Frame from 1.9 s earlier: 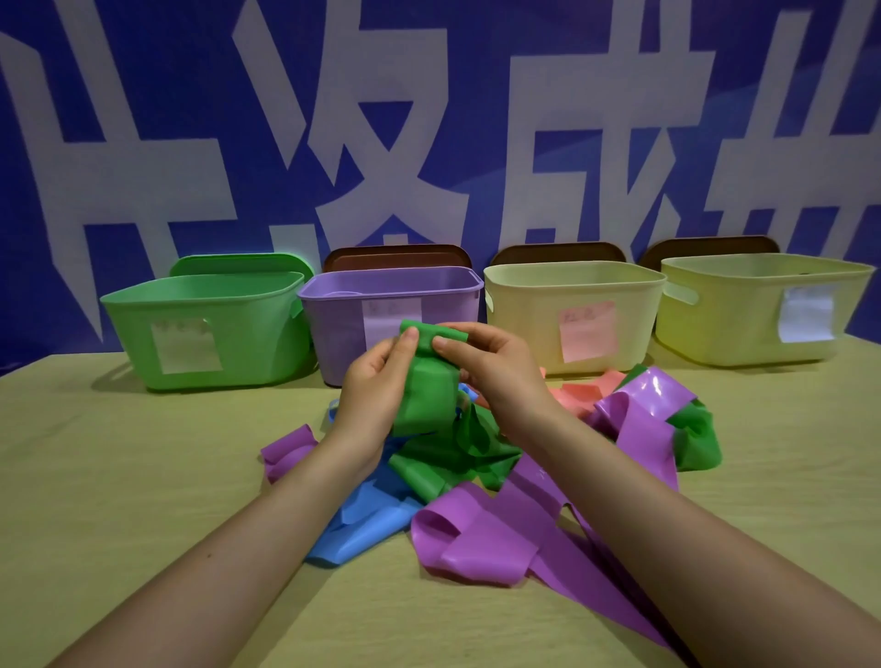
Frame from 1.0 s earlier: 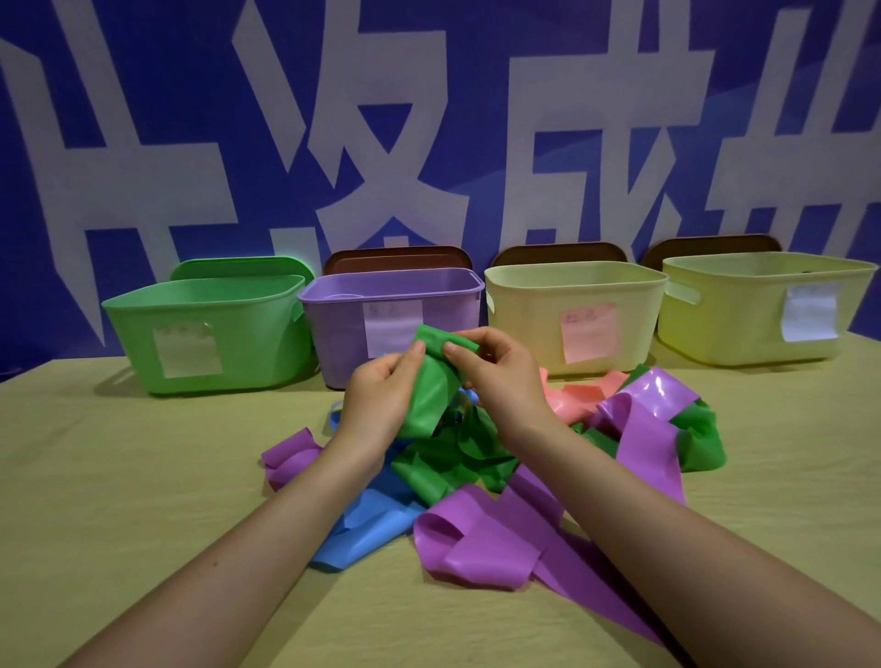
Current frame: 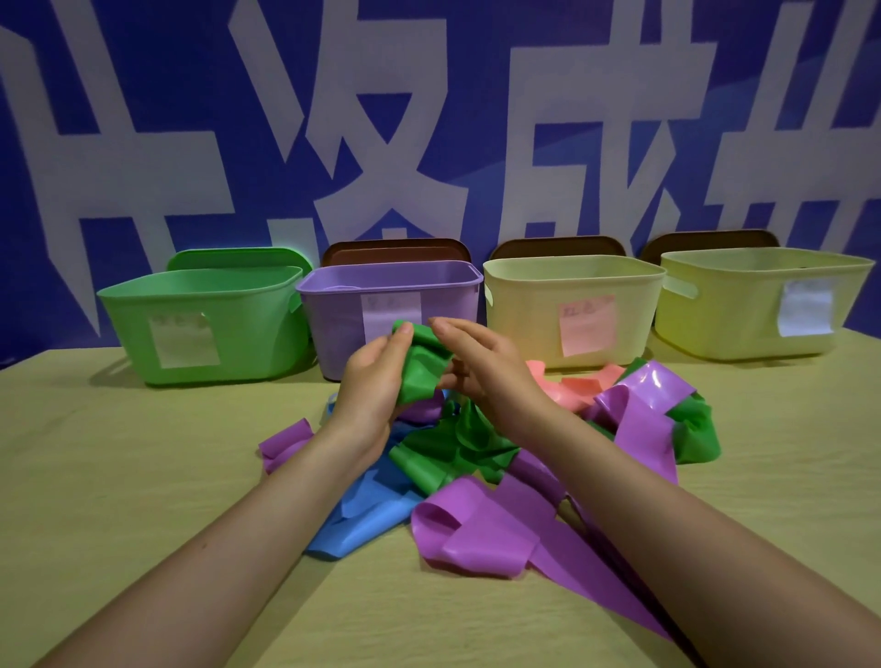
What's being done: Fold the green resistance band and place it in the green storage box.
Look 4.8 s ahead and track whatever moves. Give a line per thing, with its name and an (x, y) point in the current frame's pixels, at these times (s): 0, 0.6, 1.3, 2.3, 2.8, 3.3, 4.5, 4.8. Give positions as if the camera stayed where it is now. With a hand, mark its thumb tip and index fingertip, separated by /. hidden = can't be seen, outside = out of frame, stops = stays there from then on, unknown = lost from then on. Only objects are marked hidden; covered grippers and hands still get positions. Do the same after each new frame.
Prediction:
green resistance band: (423, 361) (434, 353) (424, 353) (433, 333) (426, 339) (431, 358) (335, 110) (263, 160)
left hand: (408, 326)/(430, 338) (426, 328)/(439, 346) (415, 329)/(428, 332) (423, 340)/(440, 355) (413, 332)/(435, 340) (417, 354)/(434, 360) (316, 112)/(317, 98) (236, 150)/(248, 155)
right hand: (431, 330)/(420, 330) (444, 335)/(442, 334) (439, 332)/(428, 315) (449, 343)/(441, 328) (437, 340)/(424, 320) (438, 353)/(431, 343) (345, 104)/(339, 99) (268, 165)/(259, 153)

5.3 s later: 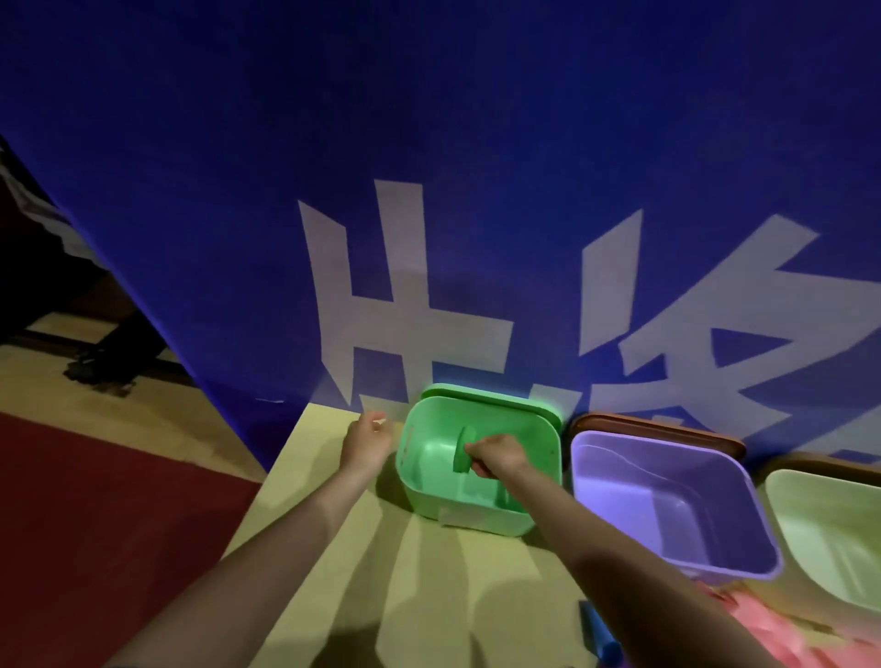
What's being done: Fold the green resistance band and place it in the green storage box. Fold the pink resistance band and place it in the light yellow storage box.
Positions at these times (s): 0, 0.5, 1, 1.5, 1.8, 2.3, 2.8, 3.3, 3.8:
green resistance band: (464, 450) (425, 455) stops
pink resistance band: (805, 647) (805, 647) (805, 647) (805, 647) (805, 647) (805, 647) (762, 662) (788, 657) (861, 609)
left hand: (385, 419)/(384, 413) (405, 422)/(423, 439) (405, 425)/(421, 437) (404, 423)/(400, 413) (489, 454)/(499, 444) (696, 664)/(719, 667) outside outside outside
right hand: (468, 449)/(477, 461) (431, 460)/(431, 467) (429, 452)/(439, 461) (446, 442)/(445, 449) (556, 485)/(552, 491) outside outside outside outside

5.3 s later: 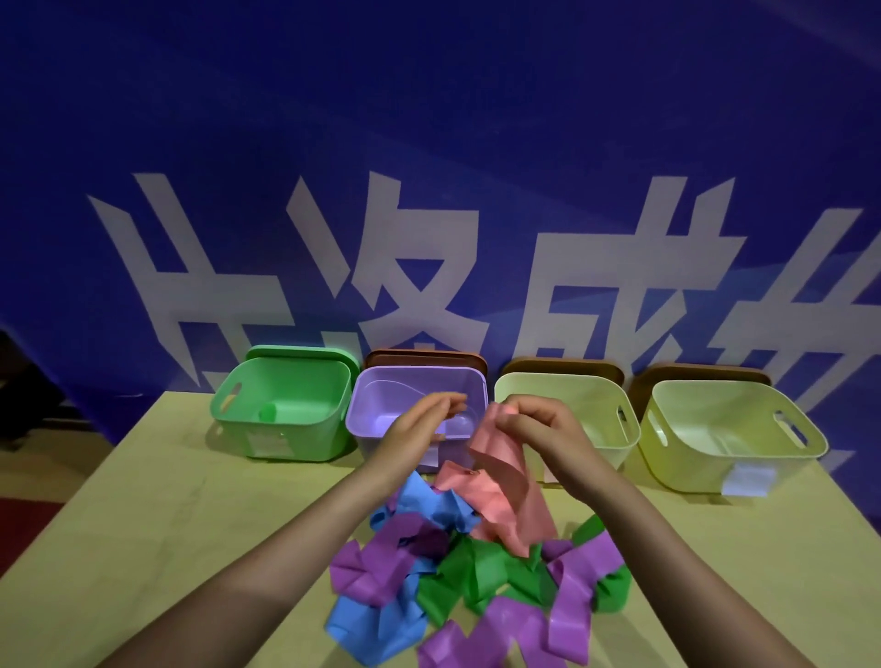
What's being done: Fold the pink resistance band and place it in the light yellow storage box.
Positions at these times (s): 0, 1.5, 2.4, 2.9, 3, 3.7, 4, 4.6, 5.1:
pink resistance band: (505, 461) (517, 435) (493, 449) (482, 442) (479, 440) (460, 426) (466, 441) (427, 408) (415, 447)
left hand: (442, 401)/(464, 399) (463, 416)/(473, 418) (469, 397)/(486, 399) (449, 396)/(470, 400) (453, 397)/(475, 397) (453, 367)/(464, 369) (448, 363)/(481, 361) (364, 314)/(399, 303) (332, 374)/(344, 363)
right hand: (495, 416)/(503, 435) (549, 417)/(557, 421) (516, 420)/(516, 416) (501, 395)/(505, 412) (494, 389)/(498, 406) (474, 399)/(462, 401) (465, 398)/(445, 397) (467, 475)/(468, 495) (495, 502)/(490, 487)

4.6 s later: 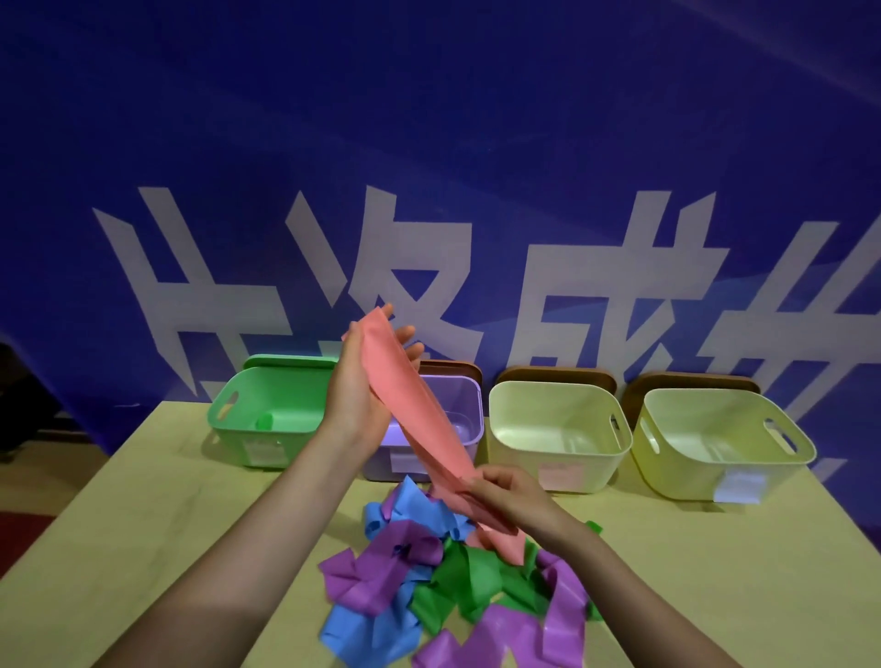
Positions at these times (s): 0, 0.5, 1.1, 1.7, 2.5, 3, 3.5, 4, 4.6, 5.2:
pink resistance band: (420, 413) (409, 452) (403, 456) (436, 434) (434, 424) (443, 446) (451, 480) (465, 461) (485, 449) (479, 475)
left hand: (359, 321)/(393, 311) (328, 381)/(340, 370) (342, 402)/(350, 397) (351, 380)/(365, 370) (352, 351)/(365, 342) (423, 376)/(461, 370) (439, 401)/(467, 381) (447, 404)/(459, 419) (460, 373)/(480, 386) (461, 393)/(486, 409)
right hand: (460, 479)/(461, 499) (486, 506)/(482, 491) (518, 477)/(502, 468) (522, 472)/(520, 458) (526, 484)/(538, 442) (507, 421)/(490, 414) (466, 424)/(464, 444) (485, 406)/(482, 430) (489, 393)/(492, 404) (489, 398)/(488, 411)

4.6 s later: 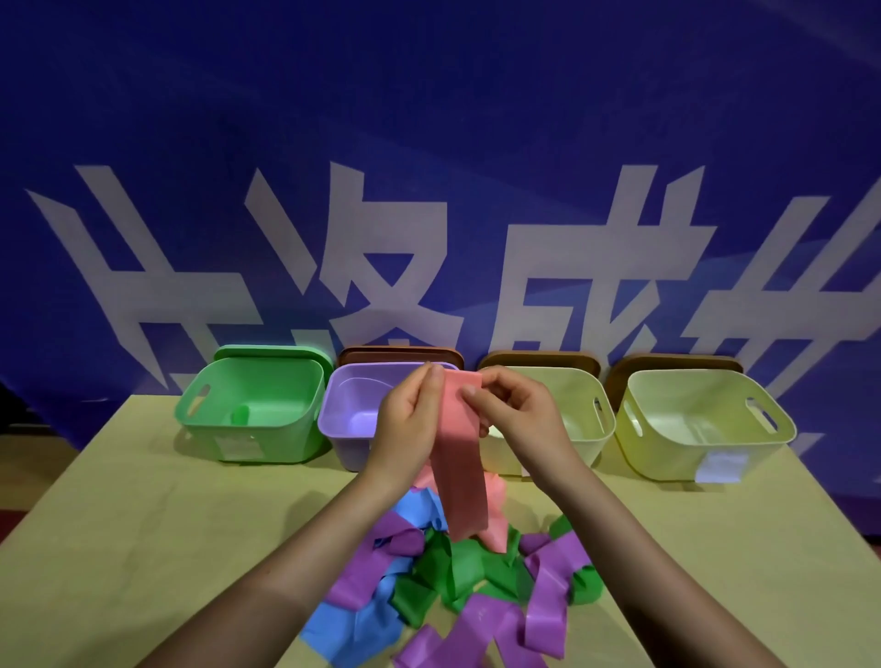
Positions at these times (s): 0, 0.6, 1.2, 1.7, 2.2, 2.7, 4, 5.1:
pink resistance band: (460, 448) (453, 475) (462, 459) (451, 475) (449, 486) (455, 465) (439, 496) (447, 482)
left hand: (433, 368)/(454, 381) (435, 389)/(460, 405) (446, 396)/(461, 420) (430, 396)/(462, 404) (442, 405)/(465, 416) (449, 409)/(445, 437) (428, 432)/(446, 438) (418, 407)/(455, 426)
right hand: (464, 388)/(467, 398) (464, 393)/(463, 406) (466, 397)/(470, 403) (470, 411)/(453, 401) (471, 405)/(455, 406) (464, 417)/(462, 429) (464, 442)/(438, 432) (455, 427)/(448, 424)

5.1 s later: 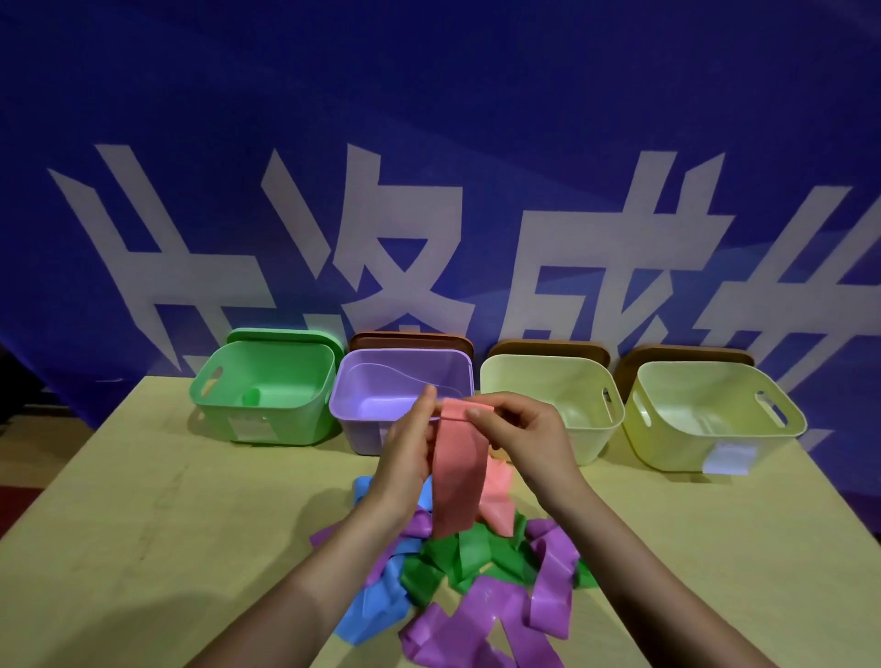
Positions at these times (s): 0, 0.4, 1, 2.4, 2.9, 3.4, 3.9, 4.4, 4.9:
pink resistance band: (460, 461) (472, 466) (483, 463) (478, 479) (492, 475) (476, 480) (476, 482) (456, 502) (460, 488)
left hand: (432, 388)/(469, 407) (461, 406)/(484, 409) (473, 418)/(494, 418) (462, 420)/(480, 429) (471, 428)/(492, 432) (482, 423)/(487, 441) (470, 417)/(486, 424) (456, 428)/(476, 438) (446, 433)/(472, 430)
right hand: (469, 408)/(462, 405) (475, 408)/(468, 397) (498, 414)/(480, 395) (489, 430)/(479, 414) (487, 433)/(483, 424) (488, 431)/(475, 422) (483, 422)/(471, 409) (471, 428)/(459, 411) (475, 427)/(458, 412)

